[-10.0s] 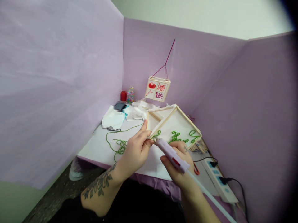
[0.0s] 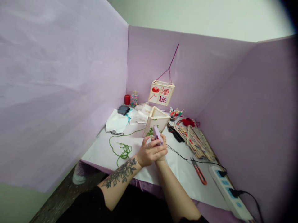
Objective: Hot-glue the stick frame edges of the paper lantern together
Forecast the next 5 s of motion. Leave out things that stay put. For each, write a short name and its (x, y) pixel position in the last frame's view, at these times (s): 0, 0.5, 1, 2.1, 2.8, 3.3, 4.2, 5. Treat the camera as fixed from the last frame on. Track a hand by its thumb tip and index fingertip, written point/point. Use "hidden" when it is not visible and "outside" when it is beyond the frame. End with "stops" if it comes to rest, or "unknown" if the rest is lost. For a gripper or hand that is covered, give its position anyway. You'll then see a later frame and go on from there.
lilac hot glue gun: (158, 135) (182, 143) (162, 151) (158, 149) (164, 154) (164, 153) (162, 155) (164, 154)
translucent glue stick: hidden (204, 156) (190, 162) (179, 163) (184, 167) (184, 167) (182, 165) (185, 166)
right hand: (146, 136)/(152, 135) (186, 142)/(172, 147) (174, 155)/(162, 146) (183, 170)/(181, 167) (189, 174)/(185, 172) stops

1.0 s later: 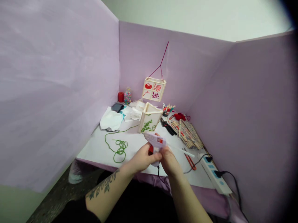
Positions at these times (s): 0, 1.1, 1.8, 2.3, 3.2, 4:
translucent glue stick: (180, 150) (171, 152) (176, 156) (175, 156) (174, 154) (176, 154)
left hand: (164, 154)/(161, 146) (142, 138)/(153, 143) (153, 148)/(155, 146) (154, 148)/(154, 147) (152, 150)/(157, 149) (154, 148)/(157, 146)
right hand: (166, 145)/(156, 138) (175, 158)/(173, 156) (180, 161)/(177, 160) stops

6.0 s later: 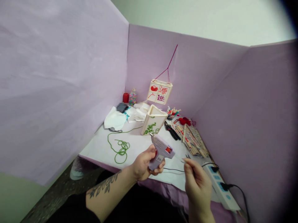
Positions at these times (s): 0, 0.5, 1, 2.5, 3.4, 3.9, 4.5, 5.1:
stick-framed paper lantern with green yarn vines: (154, 121) (154, 121) (154, 121) (154, 121) (154, 121) (154, 121) (154, 121) (161, 145)
lilac hot glue gun: (161, 149) (162, 149) (161, 147) (152, 141) (154, 143) (169, 155) (174, 139) (166, 141)
translucent glue stick: (180, 159) (181, 159) (179, 157) (174, 157) (177, 158) (186, 183) (197, 155) (195, 162)
left hand: (158, 154)/(161, 153) (160, 155)/(162, 152) (154, 145)/(162, 151) (152, 145)/(152, 148) (155, 148)/(156, 149) (162, 158)/(160, 157) (148, 115)/(151, 115) (150, 128)/(153, 131)
right hand: (185, 165)/(181, 162) (185, 165)/(181, 163) (183, 164)/(180, 161) (181, 168)/(182, 168) (180, 164)/(186, 157) (162, 153)/(158, 151) (168, 138)/(165, 141) (159, 142)/(163, 145)

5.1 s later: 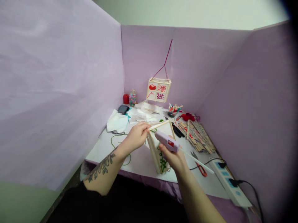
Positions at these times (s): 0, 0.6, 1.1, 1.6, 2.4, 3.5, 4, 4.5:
translucent glue stick: (197, 162) (194, 162) (195, 164) (196, 166) (198, 166) (200, 152) (195, 154) (195, 155)
right hand: (159, 143)/(164, 146) (159, 145)/(162, 148) (159, 147)/(161, 148) (161, 147)/(162, 146) (161, 147)/(163, 148) (170, 149)/(165, 149) (163, 147)/(162, 150) (163, 148)/(162, 148)

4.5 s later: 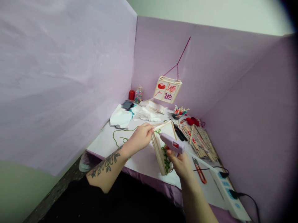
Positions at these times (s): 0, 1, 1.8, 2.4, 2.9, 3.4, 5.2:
lilac hot glue gun: (172, 143) (173, 145) (176, 146) (177, 144) (178, 145) (181, 151) (173, 147)
translucent glue stick: (200, 161) (203, 163) (206, 166) (207, 163) (209, 160) (212, 164) (204, 169)
right hand: (167, 149)/(165, 149) (166, 150)/(165, 150) (168, 150)/(167, 150) (170, 151)/(169, 150) (173, 152)/(170, 152) (181, 162)/(174, 159) (167, 152)/(166, 152)

